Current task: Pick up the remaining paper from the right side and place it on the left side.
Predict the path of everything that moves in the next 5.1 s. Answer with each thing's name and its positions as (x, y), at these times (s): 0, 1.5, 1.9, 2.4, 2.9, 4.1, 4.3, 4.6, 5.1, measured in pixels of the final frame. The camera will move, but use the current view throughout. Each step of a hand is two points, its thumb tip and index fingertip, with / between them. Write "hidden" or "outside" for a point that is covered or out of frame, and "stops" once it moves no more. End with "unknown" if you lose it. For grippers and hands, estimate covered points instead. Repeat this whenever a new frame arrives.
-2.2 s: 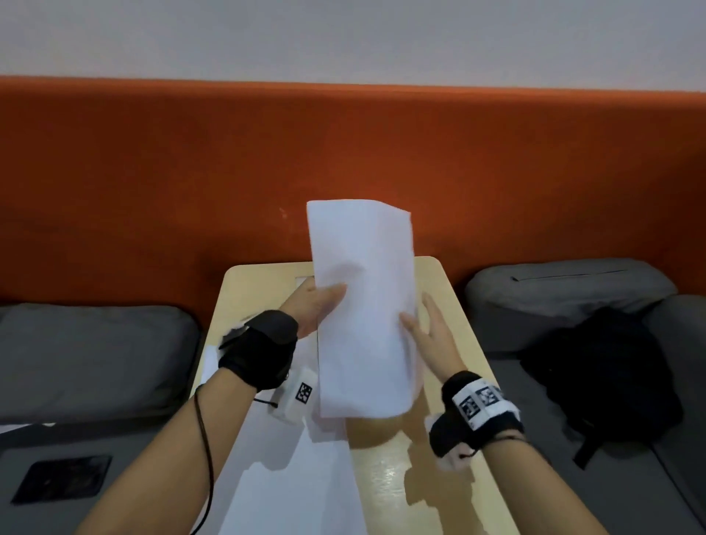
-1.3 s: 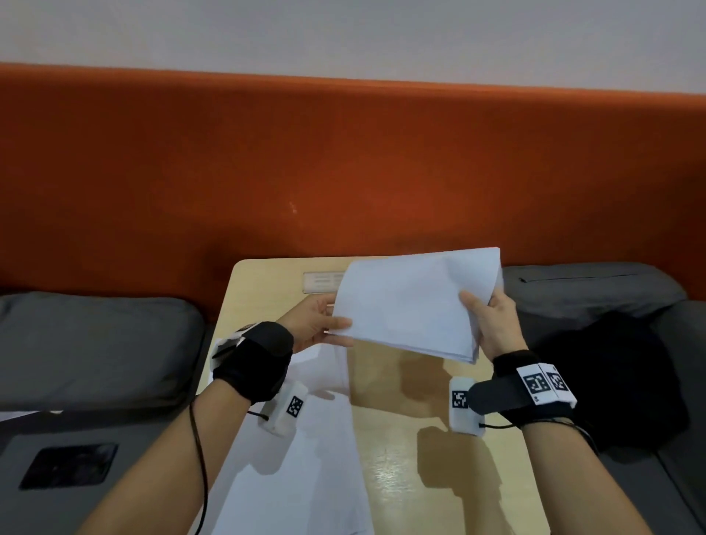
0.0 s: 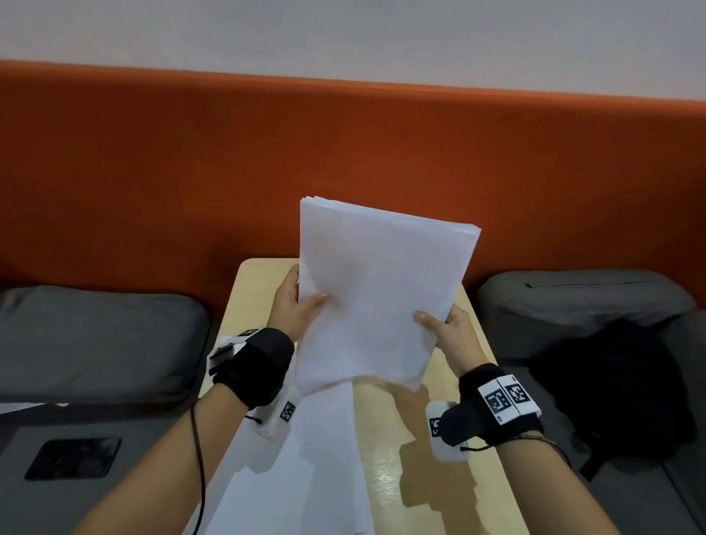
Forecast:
stack of white paper: (377, 293) (337, 303) (284, 438) (288, 443) (289, 439) (292, 441) (297, 440) (288, 394) (305, 308)
loose pile of white paper: (292, 463) (292, 463) (292, 463) (292, 463) (292, 463) (290, 462) (296, 458) (291, 411) hidden
left hand: (331, 295)/(320, 265) (281, 306)/(272, 281) (233, 407)/(224, 387) (252, 413)/(215, 376) (250, 398)/(212, 404) (260, 380)/(234, 391) (263, 398)/(248, 394) (249, 368)/(251, 354) (251, 285)/(232, 270)
right hand: (414, 313)/(413, 299) (381, 298)/(375, 290) (324, 408)/(334, 387) (321, 414)/(360, 386) (321, 416)/(360, 387) (328, 418)/(364, 386) (328, 421)/(363, 388) (321, 394)/(333, 368) (343, 306)/(352, 290)

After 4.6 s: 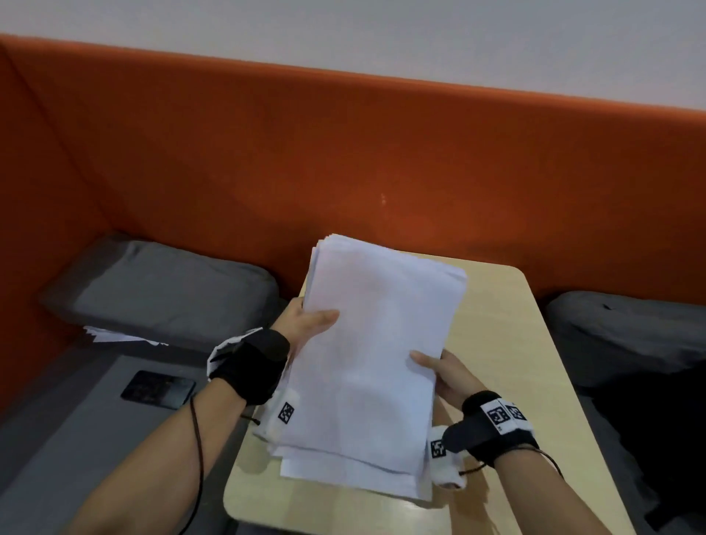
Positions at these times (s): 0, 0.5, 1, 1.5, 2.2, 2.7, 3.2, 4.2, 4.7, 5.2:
stack of white paper: (370, 351) (405, 269) (400, 289) (414, 251) (408, 282) (410, 278) (412, 283) (410, 282) (405, 287) (421, 244)
left hand: (343, 317)/(343, 309) (364, 241)/(352, 224) (375, 260)/(349, 231) (366, 230)/(355, 211) (376, 244)/(348, 222) (380, 241)/(353, 213) (373, 249)/(359, 219) (376, 249)/(361, 222) (377, 253)/(366, 226) (343, 270)/(316, 258)
right hand: (402, 354)/(406, 341) (438, 273)/(448, 260) (430, 279)/(441, 269) (458, 242)/(466, 233) (437, 284)/(449, 268) (456, 257)/(462, 240) (458, 252)/(462, 238) (438, 270)/(449, 258) (382, 248)/(397, 207) (457, 195)/(470, 186)

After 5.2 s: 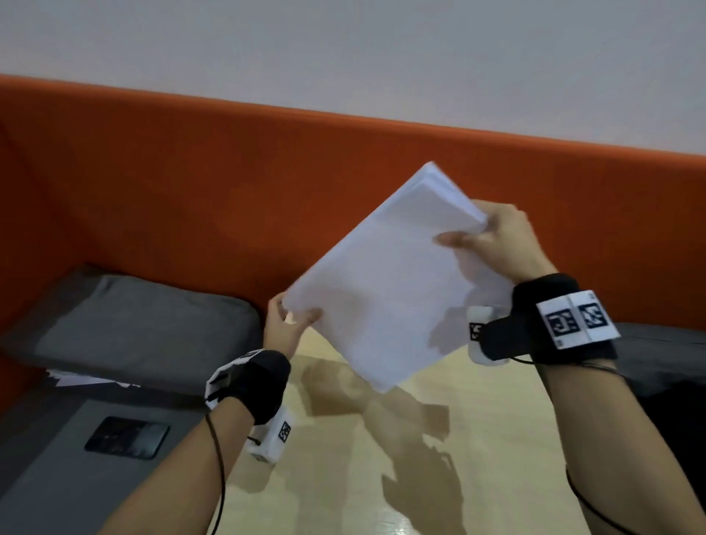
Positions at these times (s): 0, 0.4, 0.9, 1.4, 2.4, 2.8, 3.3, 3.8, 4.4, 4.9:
stack of white paper: (403, 281) (408, 328) (393, 393) (398, 393) (399, 391) (400, 389) (400, 389) (408, 368) (399, 341) (402, 347)
left hand: (326, 307)/(298, 295) (321, 291)/(335, 310) (323, 359)/(309, 351) (319, 352)/(319, 341) (348, 368)/(318, 366) (351, 361)/(321, 364) (352, 356)/(326, 364) (352, 351)/(355, 338) (334, 327)/(321, 302) (327, 314)/(308, 298)
right hand: (436, 236)/(447, 227) (477, 312)/(476, 315) (455, 387)/(477, 394) (459, 390)/(476, 387) (455, 400)/(479, 408) (454, 398)/(483, 405) (452, 398)/(482, 407) (456, 369)/(466, 366) (452, 345)/(468, 323) (462, 360)/(462, 337)

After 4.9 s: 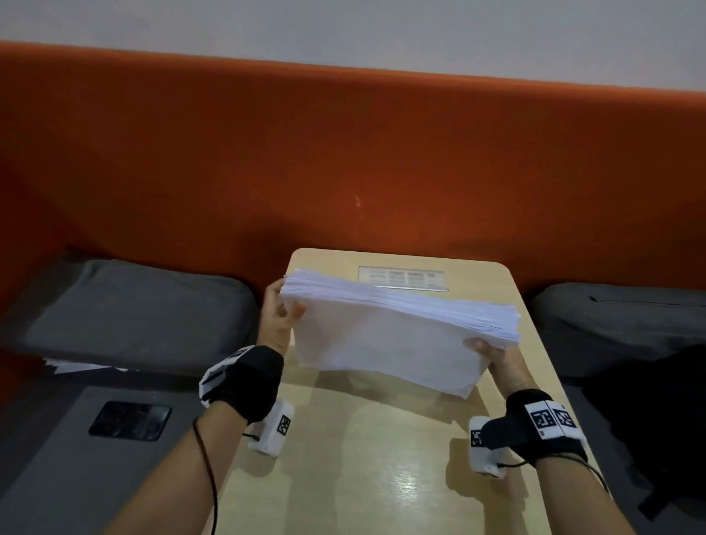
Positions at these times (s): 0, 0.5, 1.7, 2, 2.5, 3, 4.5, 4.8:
stack of white paper: (397, 331) (401, 329) (410, 312) (403, 322) (405, 323) (404, 321) (382, 320) (387, 331)
left hand: (312, 302)/(295, 280) (330, 306)/(321, 286) (341, 279)/(320, 269) (338, 269)/(316, 262) (321, 261)/(319, 261) (315, 261)/(317, 258) (371, 299)/(372, 236) (396, 300)/(392, 278)
right hand: (463, 344)/(463, 316) (448, 341)/(467, 313) (472, 300)/(493, 286) (485, 292)/(488, 287) (499, 295)/(490, 297) (503, 289)/(499, 300) (437, 325)/(446, 305) (441, 325)/(462, 302)

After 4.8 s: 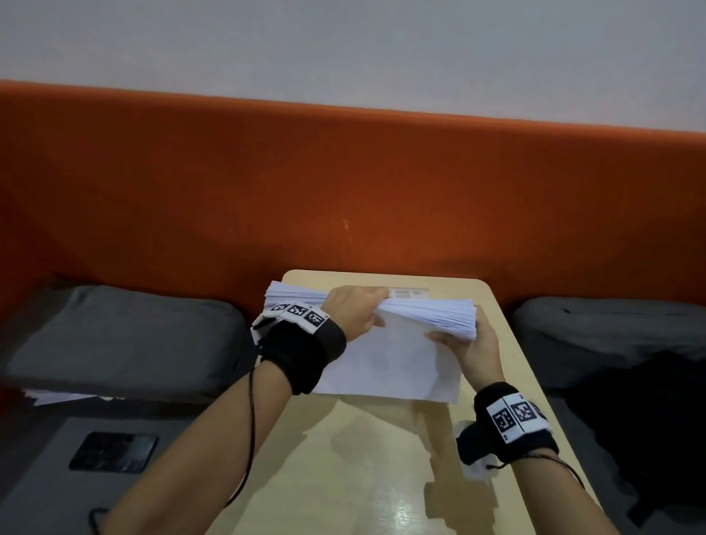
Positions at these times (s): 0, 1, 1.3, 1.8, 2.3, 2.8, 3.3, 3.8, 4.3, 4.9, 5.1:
stack of white paper: (377, 342) (374, 326) (387, 298) (394, 330) (392, 327) (392, 318) (391, 320) (391, 321) (395, 295) (399, 295) (389, 319)
left hand: (384, 312)/(380, 293) (333, 275)/(280, 232) (339, 276)/(329, 265) (357, 289)/(335, 272) (355, 294)/(345, 277) (355, 280)/(338, 256) (361, 285)/(341, 262) (358, 291)/(343, 271) (355, 265)/(342, 245) (354, 265)/(341, 240) (358, 278)/(335, 254)
right hand: (426, 334)/(445, 312) (398, 306)/(405, 301) (419, 305)/(418, 289) (426, 307)/(434, 283) (417, 312)/(429, 297) (447, 280)/(458, 250) (475, 252)/(445, 264) (474, 255)/(453, 249) (438, 268)/(446, 262) (440, 267)/(456, 252) (455, 267)/(452, 271)

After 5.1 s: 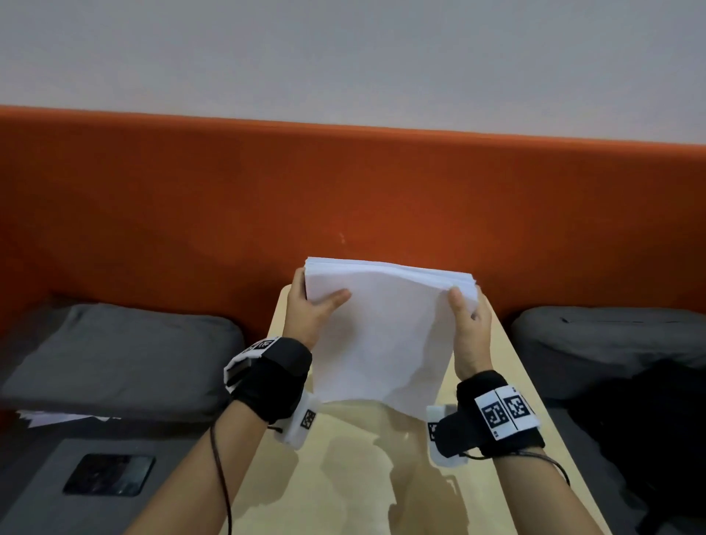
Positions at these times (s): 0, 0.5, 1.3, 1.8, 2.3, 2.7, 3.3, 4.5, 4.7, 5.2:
stack of white paper: (386, 334) (383, 337) (386, 336) (390, 303) (386, 327) (378, 338) (403, 294) (401, 362) (404, 345) (403, 360)
left hand: (355, 294)/(331, 270) (331, 257)/(331, 252) (343, 288)/(322, 275) (339, 263)/(326, 252) (337, 282)/(326, 269) (336, 284)/(329, 275) (334, 338)/(320, 329) (334, 345)/(324, 326) (333, 329)/(325, 311) (339, 346)/(333, 328)
right hand: (449, 282)/(447, 285) (457, 275)/(444, 270) (437, 307)/(437, 294) (438, 278)/(448, 265) (424, 293)/(437, 279) (375, 286)/(401, 221) (439, 251)/(453, 245) (449, 367)/(462, 353) (460, 349)/(472, 338) (459, 326)/(481, 297)

